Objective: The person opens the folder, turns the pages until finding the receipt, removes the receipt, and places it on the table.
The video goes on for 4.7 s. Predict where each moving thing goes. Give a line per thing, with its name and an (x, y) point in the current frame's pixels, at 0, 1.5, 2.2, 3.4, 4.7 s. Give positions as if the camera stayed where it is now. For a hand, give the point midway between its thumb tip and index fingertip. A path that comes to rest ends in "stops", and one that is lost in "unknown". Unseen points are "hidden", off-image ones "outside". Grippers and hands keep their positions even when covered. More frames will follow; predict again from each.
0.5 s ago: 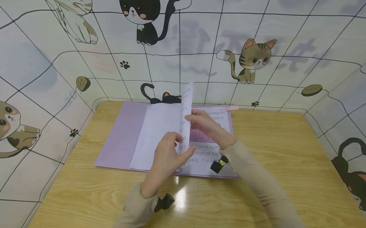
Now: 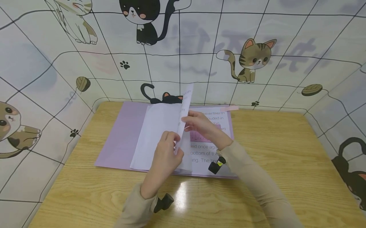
white paper page: (184, 124) (163, 135) stops
left hand: (180, 146) (144, 147) (139, 149) (141, 153) unknown
right hand: (183, 118) (199, 120) (210, 121) (223, 120) (221, 124)

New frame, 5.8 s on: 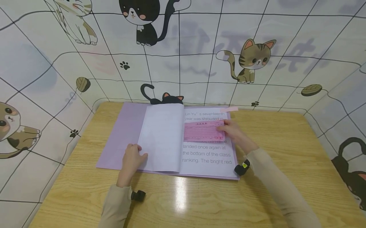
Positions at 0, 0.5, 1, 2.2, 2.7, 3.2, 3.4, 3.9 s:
pink receipt: (204, 132) (214, 131) (222, 131) hidden hidden hidden (262, 147) (261, 148)
right hand: (219, 126) (228, 125) (237, 126) unknown

